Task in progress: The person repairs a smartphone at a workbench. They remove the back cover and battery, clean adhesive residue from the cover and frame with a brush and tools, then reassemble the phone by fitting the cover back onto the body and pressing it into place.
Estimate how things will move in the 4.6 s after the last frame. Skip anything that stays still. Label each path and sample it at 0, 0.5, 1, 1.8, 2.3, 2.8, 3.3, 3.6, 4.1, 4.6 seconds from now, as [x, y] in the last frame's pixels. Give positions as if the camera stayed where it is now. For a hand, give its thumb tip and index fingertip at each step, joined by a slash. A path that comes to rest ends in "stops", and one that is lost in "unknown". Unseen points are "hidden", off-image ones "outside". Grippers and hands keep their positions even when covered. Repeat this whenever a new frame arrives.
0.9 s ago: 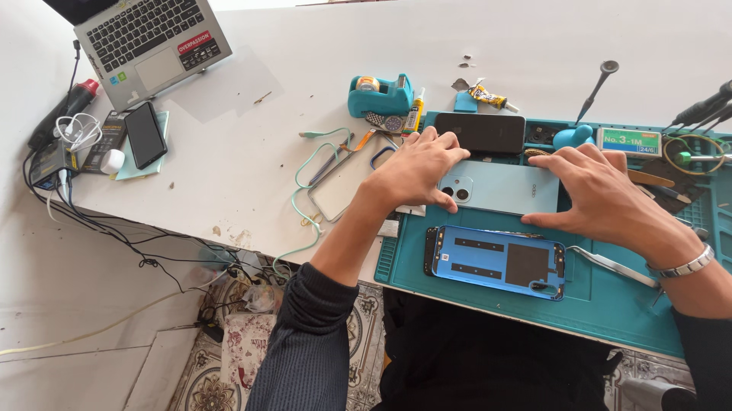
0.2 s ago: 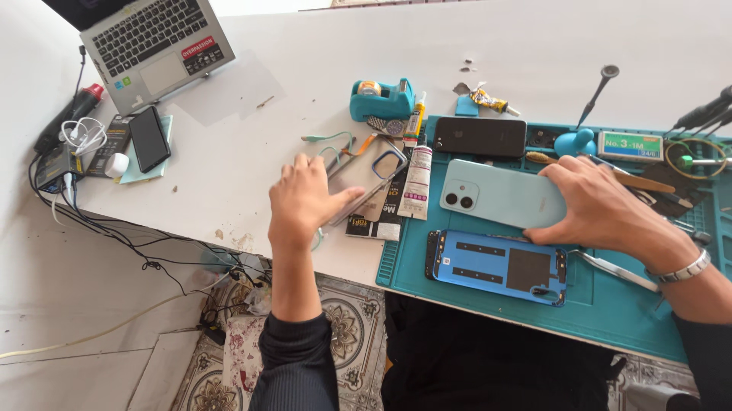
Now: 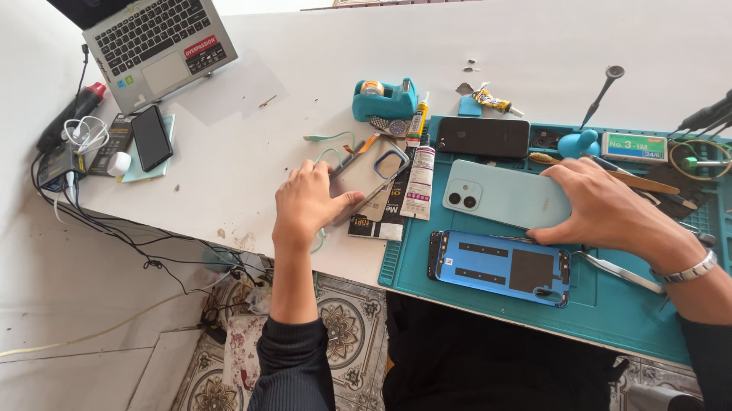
translucent phone case: [364, 179] [364, 180] [331, 183] [356, 184] [370, 180] [438, 79] [472, 65] [517, 128] [493, 144] [487, 148]
pale mint phone back cover: [508, 195] [509, 196] [509, 195] [498, 194] [498, 196] [504, 189] [597, 106] [582, 110] [567, 121] [548, 131]
black smartphone body with exposed battery: hidden hidden [503, 209] [497, 206] [493, 204] [497, 200] [569, 123] [551, 124] [536, 132] [530, 138]
left hand: [365, 198]/[327, 174] [361, 191]/[330, 177] [306, 172]/[298, 180] [330, 172]/[323, 182] [342, 167]/[336, 178] [403, 89]/[414, 69] [464, 83]/[454, 70] [510, 133]/[500, 116] [471, 115]/[529, 120] [506, 129]/[536, 128]
right hand: [530, 239]/[547, 182] [530, 237]/[553, 184] [534, 231]/[555, 178] [516, 237]/[534, 177] [509, 234]/[537, 182] [515, 222]/[525, 193] [582, 153]/[582, 133] [566, 155]/[562, 137] [550, 164]/[547, 152] [535, 171]/[554, 148]

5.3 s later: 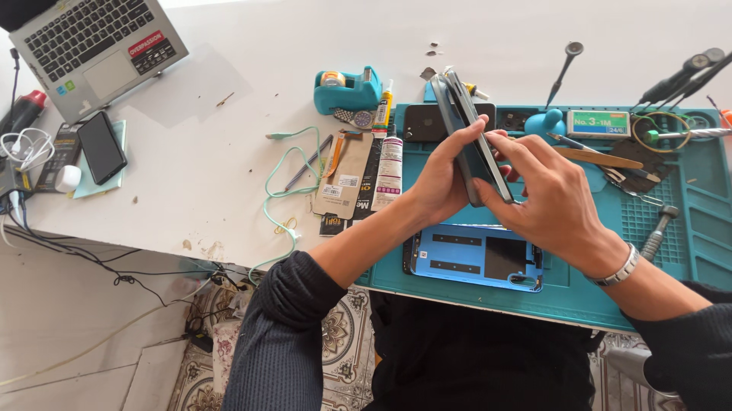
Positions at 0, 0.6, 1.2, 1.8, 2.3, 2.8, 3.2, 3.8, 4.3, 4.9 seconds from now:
translucent phone case: [454, 143] [453, 138] [455, 144] [449, 145] [464, 150] [459, 148] [444, 140] [448, 141] [440, 133] [483, 95]
pale mint phone back cover: [460, 139] [461, 136] [462, 142] [457, 144] [469, 148] [464, 146] [449, 139] [454, 139] [445, 132] [458, 128]
black smartphone body with exposed battery: [478, 135] [481, 133] [507, 126] [515, 119] [495, 140] [472, 143] [456, 136] [465, 137] [454, 128] [482, 101]
left hand: [473, 122]/[497, 131] [466, 115]/[493, 130] [464, 122]/[497, 127] [465, 122]/[484, 120] [445, 113]/[502, 129] [470, 123]/[485, 123] [460, 123]/[469, 112] [448, 103]/[487, 111] [455, 112]/[481, 108] [438, 95]/[472, 92]
right hand: [480, 184]/[489, 130] [497, 173]/[492, 132] [521, 150]/[523, 133] [529, 143]/[532, 128] [504, 164]/[504, 138] [463, 213]/[485, 138] [462, 211]/[475, 144] [471, 210]/[472, 169] [477, 189]/[466, 156] [542, 136]/[529, 119]

